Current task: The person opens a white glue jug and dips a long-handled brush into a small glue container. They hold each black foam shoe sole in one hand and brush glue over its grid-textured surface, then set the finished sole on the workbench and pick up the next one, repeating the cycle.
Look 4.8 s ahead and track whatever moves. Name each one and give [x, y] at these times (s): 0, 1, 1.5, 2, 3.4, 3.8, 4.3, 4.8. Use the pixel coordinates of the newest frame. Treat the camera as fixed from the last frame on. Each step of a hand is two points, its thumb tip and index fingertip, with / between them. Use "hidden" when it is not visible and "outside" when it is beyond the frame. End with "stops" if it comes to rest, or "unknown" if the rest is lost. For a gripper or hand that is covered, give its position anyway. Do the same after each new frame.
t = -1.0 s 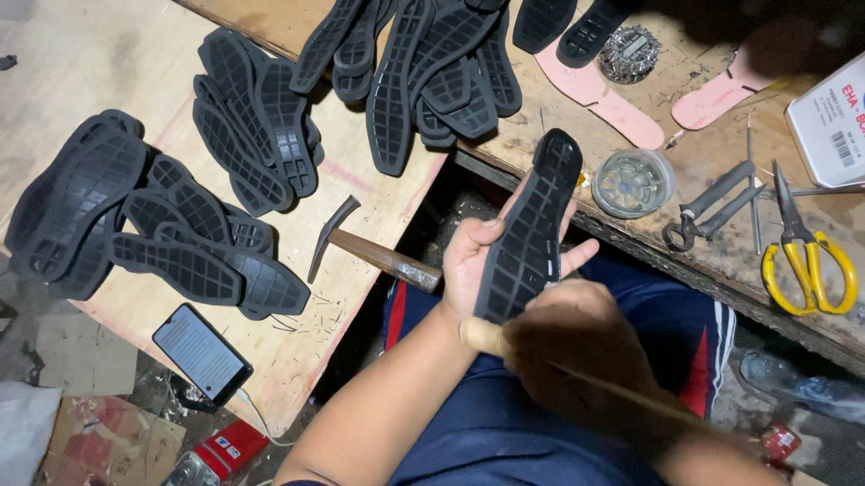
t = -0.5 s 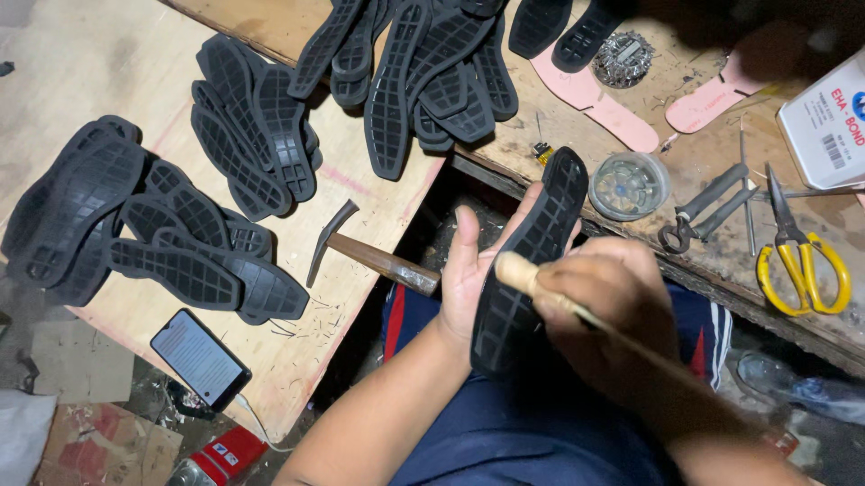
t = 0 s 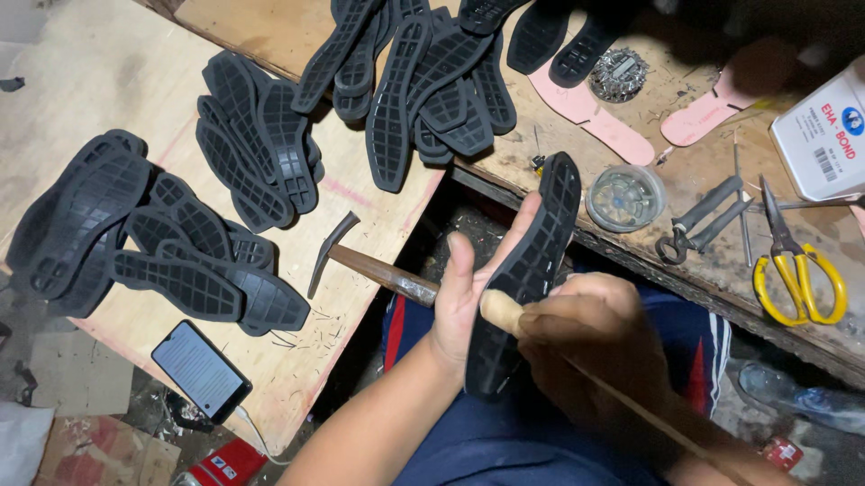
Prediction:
black grid-textured shoe sole: [524, 274] [512, 290] [516, 279] [498, 242] [476, 308] [470, 323] stops
long-handled wooden glue brush: [581, 369] [650, 264] [596, 306] [545, 417] [598, 332] [687, 271] [615, 299] [657, 272]
left hand: [448, 236]/[542, 202] [411, 236]/[538, 220] [428, 219]/[538, 213] [418, 198]/[505, 166] [437, 256]/[511, 231] [438, 267]/[507, 238] [438, 258]/[516, 236] [447, 288]/[515, 243]
right hand: [539, 336]/[543, 326] [582, 258]/[590, 241] [529, 296]/[536, 278] [486, 383]/[480, 363] [563, 310]/[569, 291] [633, 265]/[637, 244] [556, 269]/[568, 252] [606, 256]/[613, 238]

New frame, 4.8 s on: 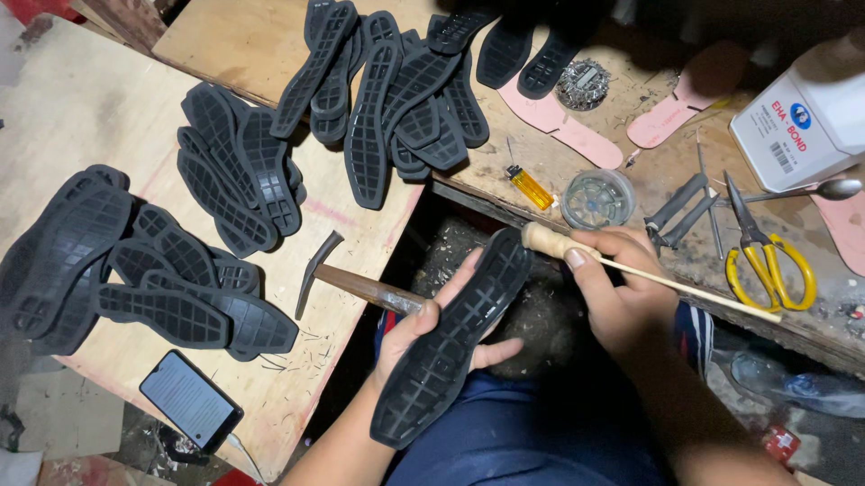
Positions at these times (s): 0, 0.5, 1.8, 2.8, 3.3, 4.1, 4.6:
black grid-textured shoe sole: [454, 337] [460, 308] [487, 282] [481, 251] [488, 259] [499, 268] [491, 287]
long-handled wooden glue brush: [629, 270] [624, 273] [584, 302] [569, 372] [566, 348] [575, 314] [618, 253]
left hand: [426, 299]/[491, 251] [399, 264]/[478, 248] [445, 251]/[507, 228] [427, 231]/[483, 191] [435, 230]/[498, 191] [436, 240]/[507, 204] [428, 256]/[501, 224]
right hand: [579, 258]/[585, 240] [597, 265]/[574, 252] [522, 305]/[519, 290] [532, 330]/[531, 313] [516, 330]/[522, 309] [524, 299]/[529, 282] [568, 244]/[573, 226]

